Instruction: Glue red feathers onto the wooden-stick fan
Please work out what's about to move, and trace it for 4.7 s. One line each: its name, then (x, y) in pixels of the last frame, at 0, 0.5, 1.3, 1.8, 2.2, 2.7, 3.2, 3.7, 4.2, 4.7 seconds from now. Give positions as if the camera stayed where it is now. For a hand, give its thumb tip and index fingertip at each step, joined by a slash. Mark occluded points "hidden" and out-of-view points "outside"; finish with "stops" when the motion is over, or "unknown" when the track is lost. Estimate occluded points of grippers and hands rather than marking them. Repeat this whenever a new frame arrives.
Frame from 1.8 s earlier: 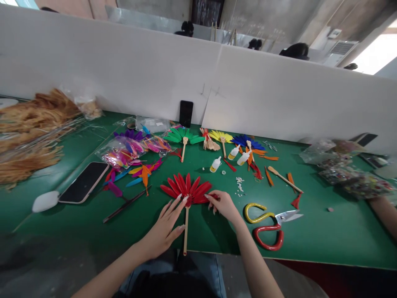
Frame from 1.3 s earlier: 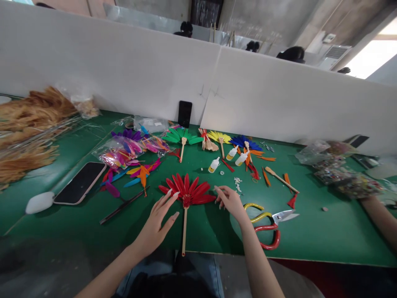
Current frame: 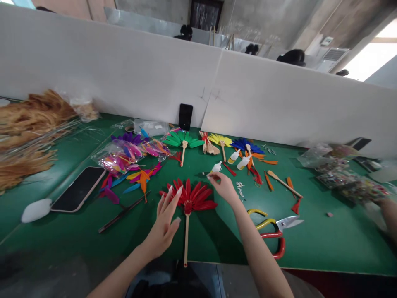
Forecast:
left hand: (182, 216)/(186, 195) (154, 190)/(184, 178) (158, 194)/(185, 184) (158, 199)/(185, 187) (154, 203)/(181, 191) (154, 206)/(177, 192) (143, 181)/(137, 180) (134, 178)/(134, 169) (110, 184)/(105, 185) (111, 185)/(109, 192)
right hand: (209, 178)/(207, 178) (191, 196)/(196, 173) (187, 195)/(188, 186) (190, 195)/(190, 192) (188, 200)/(187, 199) (188, 198)/(183, 198) (204, 202)/(203, 208) (213, 213)/(212, 221) (214, 219)/(213, 226) (217, 217)/(211, 223)

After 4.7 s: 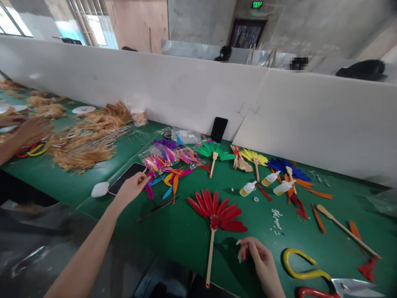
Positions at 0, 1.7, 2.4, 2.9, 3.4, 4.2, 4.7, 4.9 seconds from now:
clear bag of multicolored feathers: (187, 156) (185, 154) (208, 176) (216, 197) (217, 202) stops
left hand: (151, 180)/(147, 185) (186, 151)/(183, 149) (191, 183)/(190, 181) (195, 176)/(200, 172) (215, 181)/(214, 187) (224, 190)/(215, 198) (223, 185)/(213, 191) (223, 179)/(215, 184)
right hand: (248, 240)/(239, 245) (244, 238)/(237, 244) (231, 204)/(234, 181) (225, 202)/(216, 191) (226, 204)/(218, 195) (223, 207)/(216, 198) stops

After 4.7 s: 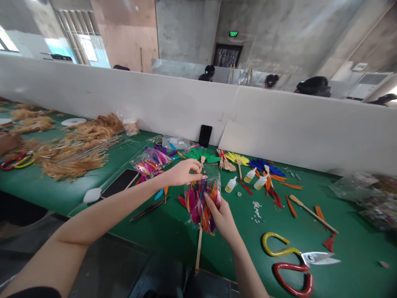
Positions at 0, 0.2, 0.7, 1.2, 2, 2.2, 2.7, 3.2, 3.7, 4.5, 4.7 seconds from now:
clear bag of multicolored feathers: (203, 202) (204, 200) (205, 200) (173, 162) stops
single red feather: hidden hidden (194, 156) (169, 168) (195, 248) (193, 242) (189, 210) (198, 199) (183, 198) (181, 202) (181, 202)
left hand: (205, 177)/(198, 182) (204, 171)/(198, 177) (178, 134)/(180, 140) (140, 151)/(144, 158) (201, 256)/(210, 246) (199, 234)/(209, 237) (196, 201)/(184, 209) (204, 192)/(190, 196) (190, 190)/(176, 197) (187, 194)/(175, 203) (187, 194)/(176, 203)
right hand: (205, 194)/(200, 192) (205, 194)/(200, 191) (207, 196)/(203, 193) (182, 160)/(186, 155) (187, 258)/(191, 279) (185, 255)/(185, 261) (204, 244)/(200, 254) (209, 246)/(208, 256) (211, 241)/(208, 250) (209, 242)/(207, 252) (208, 243)/(205, 250)

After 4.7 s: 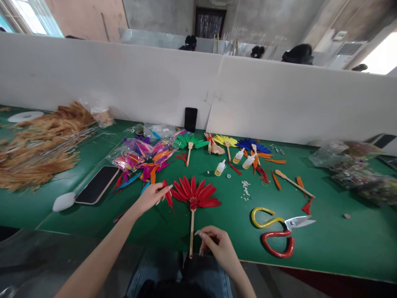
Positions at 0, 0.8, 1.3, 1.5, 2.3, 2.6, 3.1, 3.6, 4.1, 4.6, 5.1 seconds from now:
single red feather: (168, 195) (169, 195) (169, 195) (169, 195) (170, 195) (170, 195) (176, 194) (197, 185) (196, 185) (193, 186) hidden
left hand: (174, 186)/(163, 197) (176, 186)/(164, 196) (176, 186)/(164, 197) (175, 186)/(162, 196) (177, 187)/(166, 196) (177, 187)/(168, 196) (184, 184)/(174, 192) (207, 181)/(195, 185) (208, 184)/(196, 187) (191, 180)/(192, 181) (194, 221)/(198, 194)
right hand: (200, 232)/(197, 237) (203, 229)/(198, 231) (202, 230)/(196, 228) (199, 232)/(195, 229) (202, 230)/(196, 230) (200, 232)/(196, 232) (201, 228)/(196, 226) (193, 222)/(203, 199) (190, 222)/(194, 200) stops

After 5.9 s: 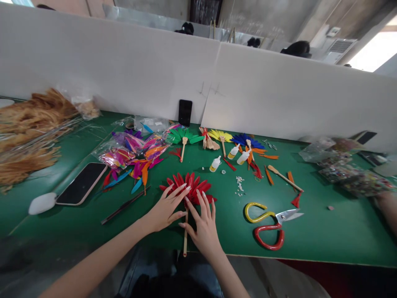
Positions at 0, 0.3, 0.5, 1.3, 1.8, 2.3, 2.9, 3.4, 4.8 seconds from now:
single red feather: hidden hidden hidden hidden hidden hidden hidden (184, 186) (153, 200)
left hand: (187, 215)/(191, 190) (187, 214)/(191, 190) (188, 215)/(192, 190) (186, 230)/(190, 201) (186, 230)/(191, 201) (186, 227)/(191, 198) (186, 224)/(190, 198) (190, 240)/(194, 208) (163, 203)/(153, 209)

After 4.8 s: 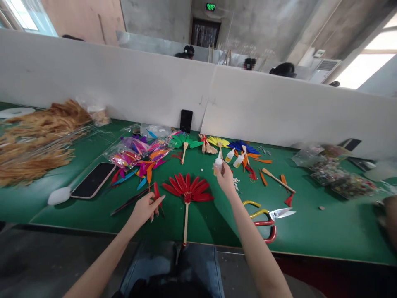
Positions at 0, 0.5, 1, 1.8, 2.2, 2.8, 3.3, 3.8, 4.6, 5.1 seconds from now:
small glue bottle with yellow label: (218, 163) (208, 195) (203, 191) (198, 184) (197, 184) (194, 184) (194, 183) (193, 181) stops
left hand: (166, 196)/(157, 202) (173, 203)/(174, 195) (182, 186)/(182, 192) (196, 196)/(191, 188) (193, 195)/(188, 191) (202, 195)/(200, 191) (201, 187)/(192, 190) (200, 184)/(192, 189) (200, 185)/(195, 189) (198, 183)/(192, 187)
right hand: (215, 166)/(216, 162) (205, 195)/(206, 196) (194, 192)/(202, 190) (187, 184)/(202, 190) (187, 187)/(202, 189) (196, 191)/(196, 189) (194, 187)/(199, 187) (194, 184)/(197, 186) (194, 186)/(198, 188) (192, 184)/(197, 185)

